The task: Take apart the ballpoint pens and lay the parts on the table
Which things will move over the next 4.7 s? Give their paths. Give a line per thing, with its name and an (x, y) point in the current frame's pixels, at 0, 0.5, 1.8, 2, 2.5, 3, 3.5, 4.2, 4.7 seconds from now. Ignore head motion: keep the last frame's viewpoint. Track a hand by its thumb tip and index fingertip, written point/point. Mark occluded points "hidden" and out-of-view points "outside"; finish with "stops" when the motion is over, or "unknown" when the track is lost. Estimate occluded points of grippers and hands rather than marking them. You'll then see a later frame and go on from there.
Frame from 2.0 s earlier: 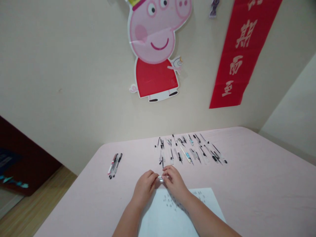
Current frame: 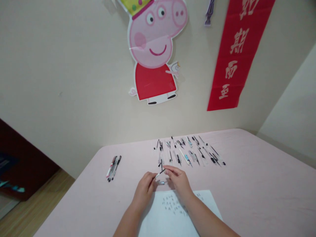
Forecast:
white pen barrel: (157, 176) (148, 174) (150, 184) (147, 184) (149, 183) (145, 171) (143, 147) (148, 144) (148, 146)
black ink refill: (162, 172) (166, 171) (150, 180) (148, 179) (151, 184) (146, 172) hidden hidden (147, 146)
light blue pen cap: (161, 183) (161, 183) (161, 183) (159, 184) (154, 176) (149, 170) hidden hidden hidden
left hand: (155, 180)/(159, 176) (152, 174)/(153, 171) (151, 175)/(153, 173) (150, 174)/(151, 173) (152, 176)/(151, 172) (151, 166)/(148, 164) (147, 148)/(146, 145) (149, 147)/(148, 142) (147, 149)/(148, 143)
right hand: (165, 170)/(164, 167) (171, 162)/(169, 161) (158, 173)/(154, 174) (163, 183)/(160, 182) (157, 174)/(156, 176) (157, 186)/(155, 188) (162, 200)/(156, 201) stops

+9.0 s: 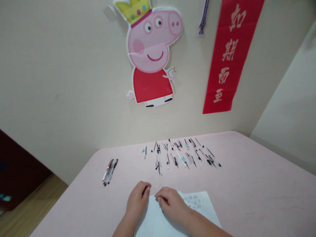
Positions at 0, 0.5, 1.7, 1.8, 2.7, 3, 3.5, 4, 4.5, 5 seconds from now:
clear pen barrel with black grip: (113, 171) (113, 171) (125, 165) (134, 168) (155, 194) (154, 195) (154, 197) (153, 198) (152, 199) (153, 197)
clear pen cap with black clip: (117, 162) (117, 162) (128, 157) (138, 160) (159, 192) hidden hidden hidden hidden (158, 191)
left hand: (148, 187)/(151, 187) (123, 177)/(125, 175) (122, 173)/(123, 170) (129, 176)/(132, 173) (158, 196)/(160, 192) (156, 195)/(160, 195) (156, 196)/(160, 194) (155, 196)/(160, 196) (156, 197)/(161, 193) (157, 196)/(160, 188)
right hand: (160, 199)/(153, 200) (160, 200)/(154, 201) (160, 198)/(154, 199) (161, 194)/(155, 193) (160, 190)/(158, 190) (160, 193)/(157, 193) (161, 194)/(158, 194) (161, 194)/(158, 195) (160, 195)/(159, 196) (160, 192)/(159, 191)

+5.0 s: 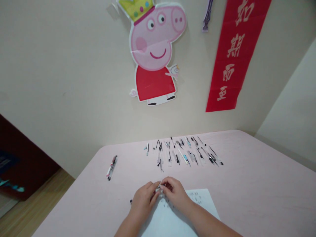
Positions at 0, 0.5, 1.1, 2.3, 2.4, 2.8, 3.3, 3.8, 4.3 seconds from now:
clear pen barrel with black grip: (155, 191) (150, 188) (151, 189) (155, 190) (155, 190) (155, 189) (155, 189) (154, 189) (147, 186)
clear pen cap with black clip: (160, 186) (166, 178) hidden hidden hidden hidden hidden hidden (166, 178)
small silver pen tip cone: hidden (155, 183) (159, 186) (162, 188) (162, 189) (161, 189) (161, 188) (160, 189) (165, 179)
left hand: (158, 191)/(161, 184) (154, 188)/(154, 184) (153, 190)/(158, 188) (154, 191)/(159, 192) (155, 191)/(159, 191) (155, 191)/(159, 190) (154, 191)/(159, 190) (154, 190)/(159, 190) (150, 186)/(154, 185)
right hand: (162, 187)/(160, 186) (168, 181)/(166, 180) (163, 185)/(161, 183) (162, 189)/(161, 189) (161, 190)/(160, 187) (162, 188)/(161, 190) (163, 188)/(161, 190) (163, 188)/(161, 190) (165, 181)/(163, 181)

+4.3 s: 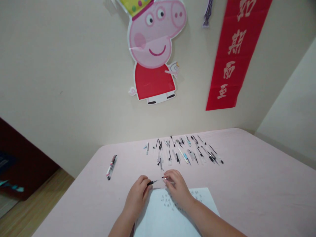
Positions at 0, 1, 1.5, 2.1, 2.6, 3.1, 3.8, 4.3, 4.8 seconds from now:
clear pen barrel with black grip: (148, 185) (156, 196) (154, 203) (161, 192) (161, 192) (157, 189) (161, 186) (147, 160) (150, 160)
clear pen cap with black clip: (166, 178) (166, 178) (166, 178) hidden hidden (166, 177) (157, 167) (151, 161) (153, 160)
black ink refill: (155, 181) (161, 179) (173, 168) (166, 191) (164, 194) (159, 191) (163, 187) hidden hidden
left hand: (150, 185)/(154, 184) (162, 185)/(163, 187) (164, 196)/(164, 194) (164, 180)/(166, 180) (162, 179)/(164, 178) (159, 180)/(159, 177) (162, 176)/(162, 175) (153, 161)/(151, 158) (154, 162)/(151, 154)
right hand: (166, 180)/(164, 180) (164, 181)/(160, 180) (179, 161)/(177, 161) (164, 177)/(163, 177) (163, 185)/(157, 179) (170, 178)/(165, 179) (166, 182)/(161, 177) (171, 178)/(163, 169) (171, 178)/(164, 169)

